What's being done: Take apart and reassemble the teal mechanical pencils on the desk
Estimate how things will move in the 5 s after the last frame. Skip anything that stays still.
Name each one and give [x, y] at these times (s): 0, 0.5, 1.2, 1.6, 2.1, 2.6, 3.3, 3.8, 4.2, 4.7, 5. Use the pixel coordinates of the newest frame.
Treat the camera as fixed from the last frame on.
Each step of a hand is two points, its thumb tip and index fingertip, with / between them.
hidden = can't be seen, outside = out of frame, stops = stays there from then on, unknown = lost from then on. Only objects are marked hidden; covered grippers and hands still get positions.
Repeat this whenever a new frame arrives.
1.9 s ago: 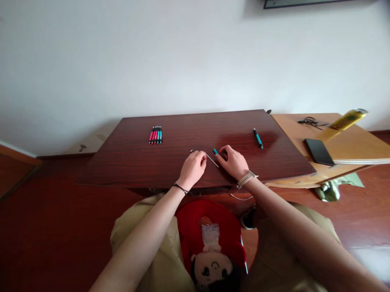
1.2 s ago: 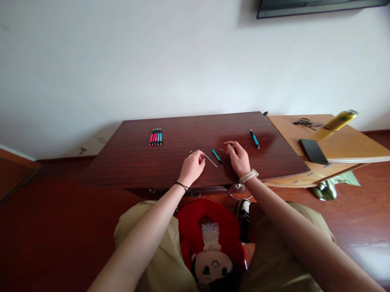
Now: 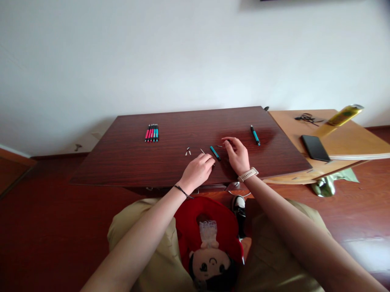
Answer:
left hand: [211, 166]/[213, 166] [210, 173]/[211, 175] [199, 168]/[204, 168] [194, 165]/[198, 164] [194, 165]/[198, 163] [195, 166]/[199, 163] [195, 164]/[199, 161] stops
right hand: [226, 141]/[222, 140] [220, 143]/[223, 139] [217, 139]/[220, 137] stops

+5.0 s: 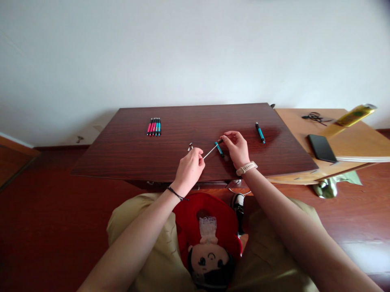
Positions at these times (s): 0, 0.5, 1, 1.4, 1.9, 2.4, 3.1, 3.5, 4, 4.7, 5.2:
thin white refill tube: [210, 152] [210, 148] [217, 137] [228, 132] [234, 132] [235, 133] [220, 150] [220, 152] [204, 140] [206, 141] [206, 143]
black pencil grip section: [220, 141] [216, 142] [216, 138] [228, 133] [234, 134] [235, 139] [222, 151] [222, 152] [205, 141] [206, 141] [208, 145]
left hand: [199, 159]/[203, 154] [202, 155]/[203, 150] [205, 147]/[206, 142] [198, 146]/[200, 141] [203, 148]/[206, 145] [202, 147]/[205, 146] [217, 152]/[217, 147] [219, 154]/[220, 153] [200, 139]/[200, 141] [199, 139]/[198, 140] [204, 141]/[203, 142]
right hand: [222, 136]/[225, 135] [218, 137]/[219, 135] [218, 133]/[215, 134] [229, 126]/[226, 126] [233, 126]/[231, 131] [229, 133]/[227, 134] [213, 154]/[217, 128] [209, 154]/[213, 129] [224, 142]/[220, 136] [226, 143]/[226, 145] [224, 143]/[224, 144]

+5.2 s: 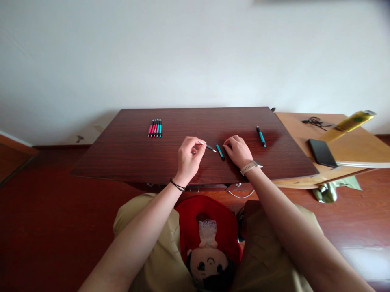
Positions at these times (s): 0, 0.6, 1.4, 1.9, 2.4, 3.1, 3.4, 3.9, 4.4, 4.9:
thin white refill tube: [208, 146] [211, 145] [214, 146] [220, 134] [217, 135] [219, 132] [221, 130] [211, 131] [223, 131] [221, 137]
black pencil grip section: [210, 148] [211, 145] [211, 144] [201, 142] [208, 147] [209, 146] [212, 145] [209, 148] [208, 156] [203, 154]
left hand: [206, 144]/[205, 145] [208, 142]/[207, 143] [209, 140]/[207, 142] [197, 138]/[195, 140] [205, 144]/[202, 146] [205, 143]/[203, 145] [209, 148]/[207, 148] [208, 154]/[212, 148] [211, 158]/[210, 163] [207, 152]/[208, 159]
right hand: [225, 145]/[225, 147] [214, 156]/[215, 157] [214, 154]/[214, 155] [219, 150]/[220, 151] [215, 150]/[216, 151] [217, 148]/[217, 149] [220, 143]/[222, 141] [215, 146]/[209, 142] [232, 139]/[226, 134] [231, 140]/[228, 138]

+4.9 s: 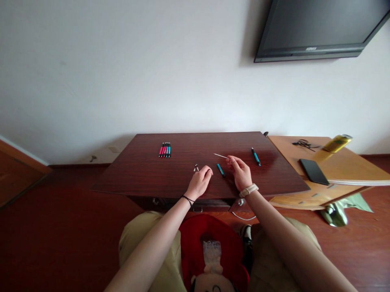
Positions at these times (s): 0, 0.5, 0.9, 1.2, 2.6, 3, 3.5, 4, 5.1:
thin white refill tube: [222, 157] [221, 162] [217, 161] [217, 164] [205, 162] [192, 158] [194, 160] stops
black pencil grip section: [207, 171] [206, 169] [205, 169] [204, 170] [203, 166] [189, 160] [191, 162] [190, 163] hidden
left hand: [211, 170]/[212, 176] [214, 172]/[211, 170] [213, 170]/[209, 168] [212, 169]/[209, 168] [208, 167]/[206, 166] [194, 160]/[190, 157] [194, 161]/[189, 158] [193, 163]/[187, 158] [202, 171]/[198, 165]
right hand: [231, 159]/[229, 157] [231, 159]/[227, 161] [228, 160]/[224, 160] [228, 160]/[223, 162] [227, 160]/[224, 157] [226, 160]/[224, 157] [222, 162]/[221, 160] [222, 162]/[220, 160] [218, 166]/[216, 163]

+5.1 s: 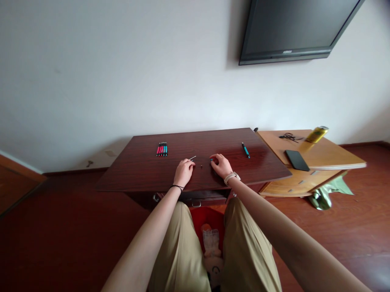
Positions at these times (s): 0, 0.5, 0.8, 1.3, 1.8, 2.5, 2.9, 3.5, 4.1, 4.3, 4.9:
right hand: [213, 162]/[210, 159] [202, 170]/[200, 166] [203, 168]/[200, 166] [206, 164]/[205, 164] [207, 163]/[207, 162] [208, 163]/[207, 162] [208, 163]/[207, 162] [209, 163]/[208, 159] [210, 162]/[210, 157] stops

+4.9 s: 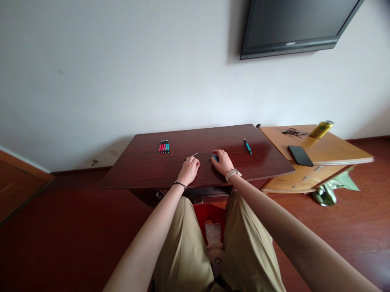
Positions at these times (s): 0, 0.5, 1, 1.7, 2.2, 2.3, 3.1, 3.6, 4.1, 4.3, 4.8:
left hand: [204, 168]/[200, 161] [204, 167]/[201, 160] [206, 169]/[203, 164] [207, 169]/[204, 163] [204, 167]/[200, 162] [203, 167]/[198, 161] [204, 167]/[201, 162] [205, 167]/[201, 161] [208, 161]/[204, 157] stops
right hand: [212, 158]/[213, 153] [212, 157]/[211, 153] [203, 165]/[204, 163] [205, 164]/[205, 164] [211, 156]/[210, 157] [212, 156]/[211, 157] [213, 155]/[212, 157] [214, 155]/[212, 155] [212, 158]/[211, 157] [211, 159]/[210, 158] [210, 161]/[209, 160]

